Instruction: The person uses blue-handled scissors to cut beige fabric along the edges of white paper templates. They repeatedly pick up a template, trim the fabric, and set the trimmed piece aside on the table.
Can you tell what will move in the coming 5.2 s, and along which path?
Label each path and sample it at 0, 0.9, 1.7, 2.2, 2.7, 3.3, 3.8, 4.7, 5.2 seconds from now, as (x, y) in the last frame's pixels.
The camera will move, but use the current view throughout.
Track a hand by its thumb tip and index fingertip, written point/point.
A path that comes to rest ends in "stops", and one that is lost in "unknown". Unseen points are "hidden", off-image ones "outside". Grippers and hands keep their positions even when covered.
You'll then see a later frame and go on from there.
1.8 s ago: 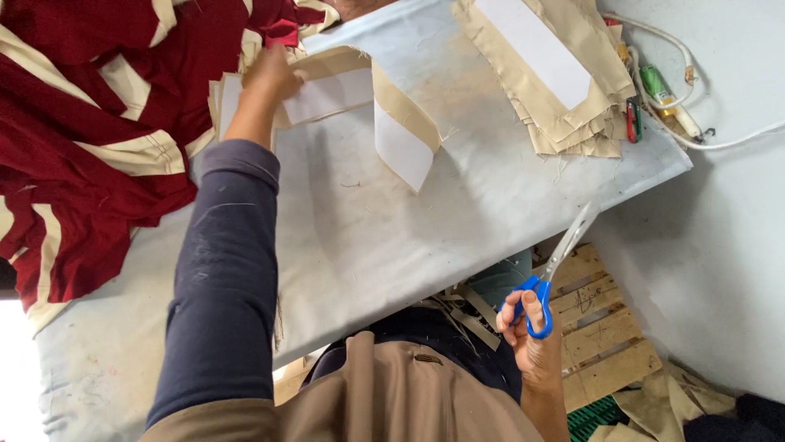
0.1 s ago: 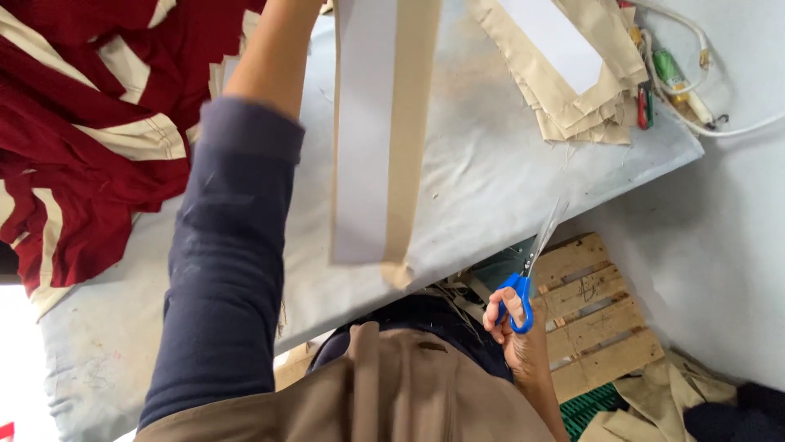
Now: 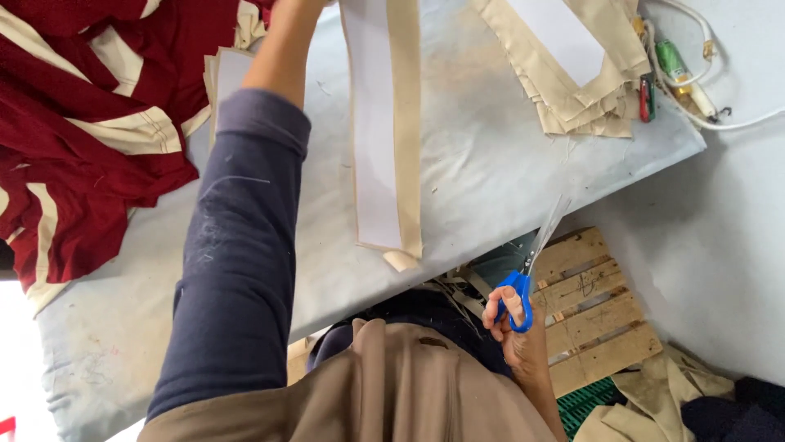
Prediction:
blue-handled scissors: (526, 270) (454, 303) (451, 287) (451, 287) (449, 288) (451, 292) (451, 276) (458, 282) (450, 277)
beige fabric strip with white template: (384, 104) (393, 119) (394, 136) (395, 139) (395, 138) (394, 138) (403, 138) (404, 137) (406, 149)
left hand: (343, 2)/outside (413, 196)/(416, 163) (414, 213)/(414, 163) (415, 212)/(414, 163) (414, 214)/(414, 165) (413, 215)/(413, 165) (420, 227)/(417, 168) (418, 218)/(419, 172) (422, 228)/(421, 171)
right hand: (506, 289)/(492, 298) (443, 345)/(445, 336) (442, 319)/(438, 322) (440, 320)/(438, 323) (439, 317)/(439, 329) (435, 319)/(442, 336) (436, 305)/(436, 314) (443, 309)/(448, 325) (437, 301)/(438, 316)

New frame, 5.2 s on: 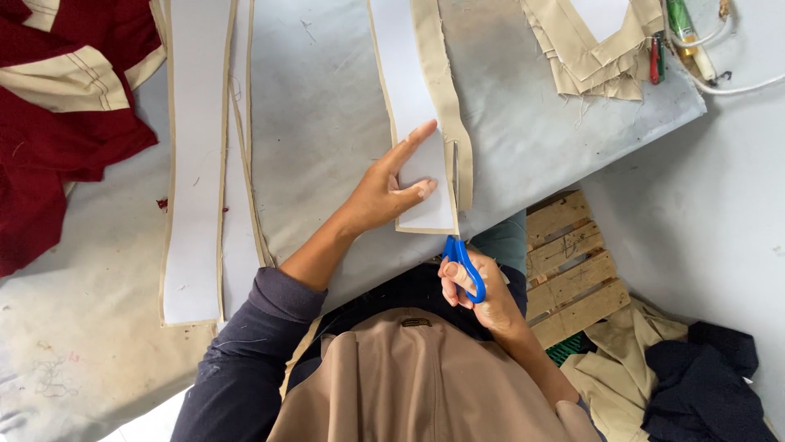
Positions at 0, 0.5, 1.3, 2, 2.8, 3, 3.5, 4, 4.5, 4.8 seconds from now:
blue-handled scissors: (455, 236) (454, 237) (453, 236) (452, 237) (452, 235) (452, 235) (450, 238) (452, 212) stops
beige fabric strip with white template: (415, 92) (414, 94) (419, 101) (418, 103) (420, 117) (419, 118) (419, 115) (428, 130) (434, 132) (436, 133)
left hand: (431, 183)/(432, 119) (428, 184)/(430, 118) (427, 179)/(429, 118) (426, 178)/(429, 119) (429, 186)/(434, 126) (429, 186)/(434, 126) (431, 159)/(434, 126) (437, 146)/(439, 55) stops
right hand: (443, 261)/(443, 276) (440, 263)/(442, 280) (439, 261)/(435, 272) (434, 260)/(437, 278) (437, 259)/(439, 278) (436, 259)/(438, 278) (432, 259)/(435, 280) (431, 239)/(436, 247) (425, 234)/(429, 240) (422, 226)/(427, 240)

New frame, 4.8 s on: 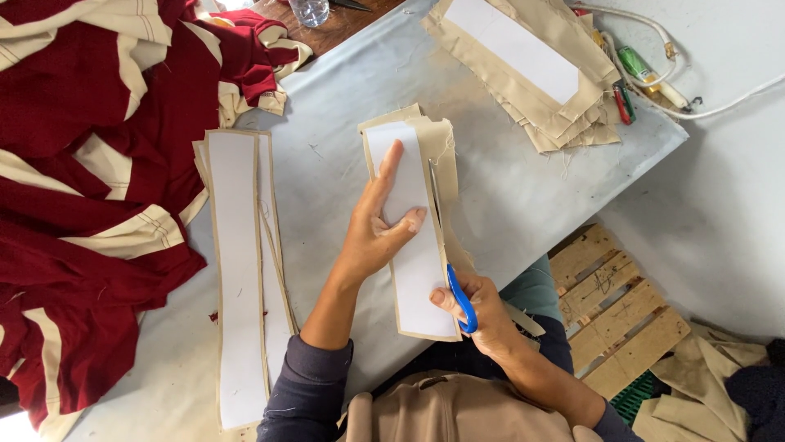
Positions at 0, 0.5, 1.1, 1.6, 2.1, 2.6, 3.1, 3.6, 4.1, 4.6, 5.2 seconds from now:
blue-handled scissors: (448, 262) (448, 261) (458, 264) (455, 263) (455, 262) (464, 264) (463, 264) (461, 262) (464, 270) (467, 265) (464, 263)
beige fabric strip with white template: (410, 203) (410, 203) (423, 211) (419, 211) (417, 214) (429, 219) (429, 220) (426, 222) (423, 228) stops
left hand: (417, 213)/(393, 143) (419, 209)/(396, 140) (423, 219)/(412, 148) (419, 218)/(407, 145) (422, 217)/(410, 143) (434, 226)/(427, 156) (433, 225)/(421, 154) (429, 223)/(418, 150) (424, 216)/(418, 154) (434, 225)/(418, 149) (434, 225)/(417, 149)
right hand: (421, 283)/(429, 295) (427, 292)/(437, 306) (434, 296)/(431, 291) (437, 293)/(443, 301) (431, 287)/(440, 299) (444, 294)/(451, 302) (441, 295)/(450, 305) (442, 292)/(461, 308) (440, 299)/(455, 312) (447, 295)/(453, 306) (446, 291)/(462, 307)

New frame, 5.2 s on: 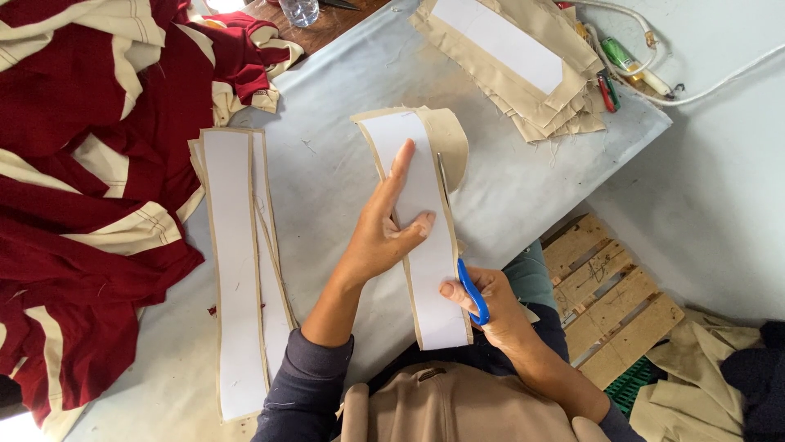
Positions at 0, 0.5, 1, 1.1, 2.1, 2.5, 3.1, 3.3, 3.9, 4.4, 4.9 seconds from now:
beige fabric strip with white template: (422, 221) (423, 222) (423, 219) (423, 219) (429, 227) (425, 228) (433, 229) (440, 231) (443, 231) (441, 232) (443, 252)
left hand: (427, 218)/(407, 143) (425, 215)/(406, 138) (424, 215)/(409, 138) (424, 214)/(409, 138) (423, 219)/(414, 148) (419, 219)/(409, 147) (432, 221)/(422, 147) (436, 230)/(432, 158) (440, 230)/(437, 158) (443, 226)/(436, 159) (430, 226)/(442, 168)
right hand: (442, 285)/(458, 300) (438, 295)/(450, 301) (443, 289)/(457, 301) (442, 289)/(456, 301) (447, 294)/(457, 301) (443, 288)/(458, 301) (441, 286)/(455, 297) (447, 281)/(462, 292) (446, 279)/(461, 289) (442, 280)/(460, 296) (445, 290)/(441, 274)

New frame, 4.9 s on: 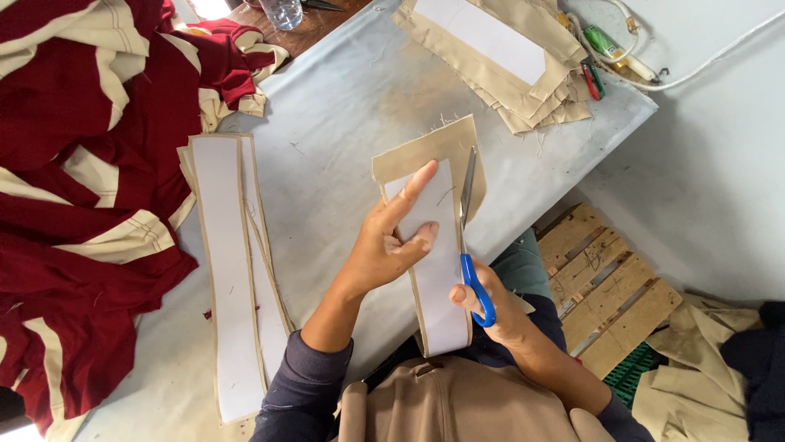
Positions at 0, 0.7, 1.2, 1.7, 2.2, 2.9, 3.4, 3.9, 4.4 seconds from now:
blue-handled scissors: (465, 253) (459, 252) (457, 253) (454, 253) (455, 253) (465, 247) (510, 195) (470, 132) (480, 198)
beige fabric strip with white template: (433, 249) (426, 246) (423, 248) (421, 247) (421, 246) (430, 261) (456, 241) (370, 198) (299, 216)
left hand: (420, 224)/(428, 166) (416, 223)/(420, 162) (413, 221)/(414, 159) (414, 222)/(414, 159) (414, 227)/(413, 161) (427, 242)/(437, 179) (459, 281)/(429, 190) (335, 189)/(345, 175) (320, 235)/(313, 210)
right hand: (437, 287)/(432, 271) (432, 283)/(438, 285) (432, 288)/(447, 293) (430, 287)/(449, 292) (426, 279)/(445, 291) (436, 277)/(454, 292) (477, 218)/(487, 239) (438, 152)/(424, 172) (453, 213)/(457, 226)

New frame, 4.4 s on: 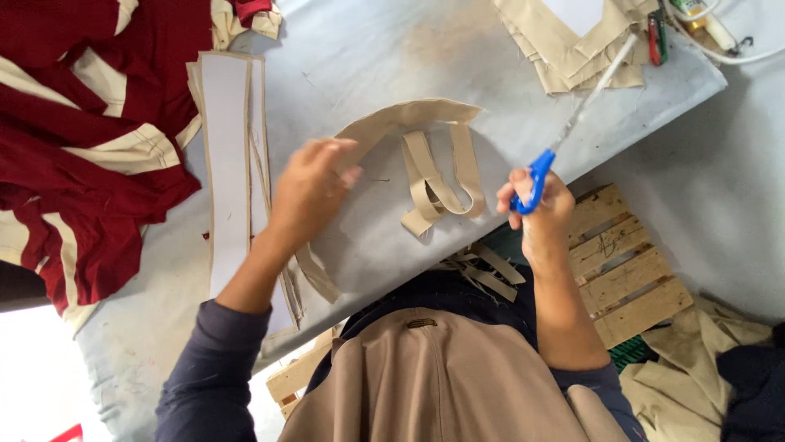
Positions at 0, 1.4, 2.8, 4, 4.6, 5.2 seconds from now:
blue-handled scissors: (548, 156) (555, 224) (499, 223) (484, 209) (486, 210) (493, 203)
beige fabric strip with white template: (337, 147) (279, 199) (388, 147) (378, 140) (382, 147) (394, 157)
left hand: (358, 172)/(354, 143) (333, 249)/(339, 241) (467, 139)/(476, 121) (438, 120)/(447, 98) (446, 133)/(453, 107) (466, 155)/(472, 130)
right hand: (512, 169)/(512, 186) (526, 234)/(526, 244) (473, 268)/(476, 254) (467, 244)/(474, 247) (460, 249)/(467, 246) (466, 243)/(471, 238)

